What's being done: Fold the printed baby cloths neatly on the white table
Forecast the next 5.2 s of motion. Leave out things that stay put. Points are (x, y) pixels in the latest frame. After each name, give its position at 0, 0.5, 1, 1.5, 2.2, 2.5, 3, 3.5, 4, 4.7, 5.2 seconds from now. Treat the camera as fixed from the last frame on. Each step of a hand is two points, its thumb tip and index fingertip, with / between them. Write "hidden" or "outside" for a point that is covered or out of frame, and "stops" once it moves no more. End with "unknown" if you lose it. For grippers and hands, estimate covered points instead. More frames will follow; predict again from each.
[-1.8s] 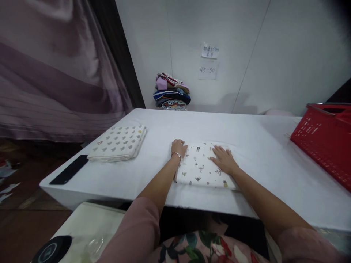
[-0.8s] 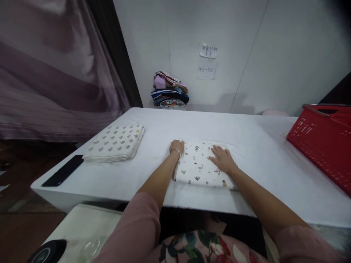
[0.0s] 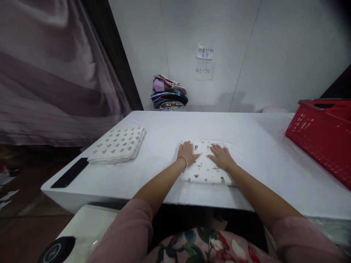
right hand: (209, 156)/(209, 148) (200, 153)/(201, 145) (195, 152)/(196, 145) (214, 148)/(217, 141) (212, 156)/(214, 148) (213, 156)/(214, 149) (208, 165)/(208, 157) stops

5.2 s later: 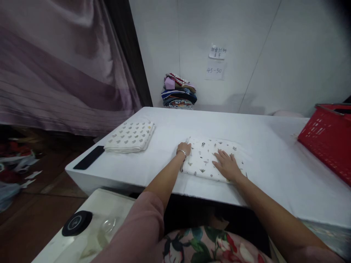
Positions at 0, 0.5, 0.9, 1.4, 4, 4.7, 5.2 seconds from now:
folded white baby cloth with small mixed prints: (213, 159) (213, 158) (213, 159) (213, 158) (213, 158) (214, 143) (212, 152)
left hand: (190, 144)/(188, 148) (190, 141)/(187, 144) (191, 140)/(187, 143) (196, 140)/(192, 136) (199, 144)/(201, 131) (196, 128)/(198, 126) (199, 163)/(204, 162)

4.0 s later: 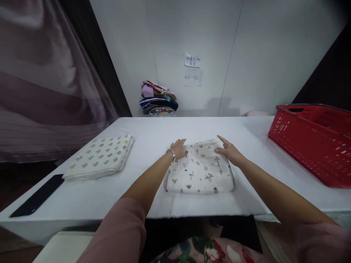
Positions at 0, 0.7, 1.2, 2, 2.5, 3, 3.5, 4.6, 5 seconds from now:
folded white baby cloth with small mixed prints: (200, 167) (198, 154) (197, 162) (197, 162) stops
left hand: (183, 154)/(184, 140) (178, 140)/(180, 137) (185, 176)/(190, 174) (194, 176)/(194, 176) (194, 170)/(193, 173) (197, 178)/(196, 177) (196, 176)/(195, 176) (177, 181)/(178, 177) (174, 182)/(177, 180)

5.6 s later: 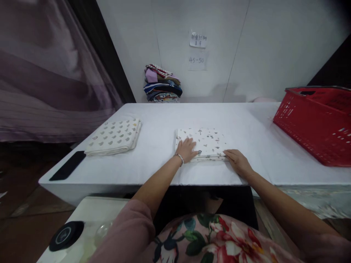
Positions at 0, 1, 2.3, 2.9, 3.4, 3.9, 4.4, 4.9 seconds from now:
left hand: (197, 150)/(197, 143) (182, 139)/(181, 136) (179, 139)/(178, 140) (176, 137)/(176, 136) (177, 137)/(177, 137) stops
right hand: (228, 156)/(222, 154) (196, 147)/(195, 142) (184, 137)/(184, 132) (180, 146)/(178, 139) (181, 160)/(177, 151) (179, 159)/(178, 155) (181, 152)/(178, 155) (181, 160)/(178, 160)

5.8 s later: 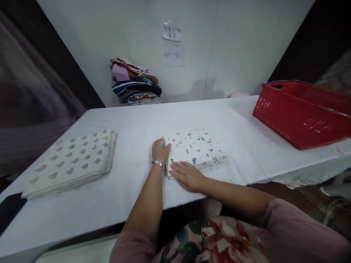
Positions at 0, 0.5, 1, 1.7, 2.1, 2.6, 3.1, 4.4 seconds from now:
left hand: (169, 144)/(164, 140) (180, 169)/(182, 161) (181, 171)/(180, 163) (185, 170)/(184, 165) (190, 165)/(191, 165) (189, 169)/(192, 167) (187, 161)/(187, 163) (172, 154)/(166, 149)
right hand: (178, 180)/(169, 174) (185, 181)/(177, 176) (216, 167)/(210, 157) (218, 160)/(212, 159) (217, 157)/(213, 159) (219, 161)/(213, 160) (195, 162)/(190, 156) (208, 141)/(208, 134)

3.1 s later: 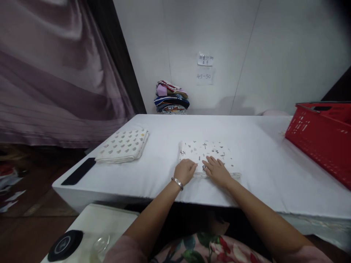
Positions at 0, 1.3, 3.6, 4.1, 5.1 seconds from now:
folded white baby cloth with small mixed prints: (208, 159) (207, 159) (209, 164) (210, 166) (211, 168)
left hand: (197, 164)/(197, 167) (186, 156)/(182, 151) (182, 159)/(174, 157) (194, 159)/(194, 166) (192, 160)/(187, 161)
right hand: (204, 169)/(202, 162) (223, 153)/(223, 147) (222, 156)/(225, 152) (224, 159)/(225, 161) (222, 155)/(224, 160)

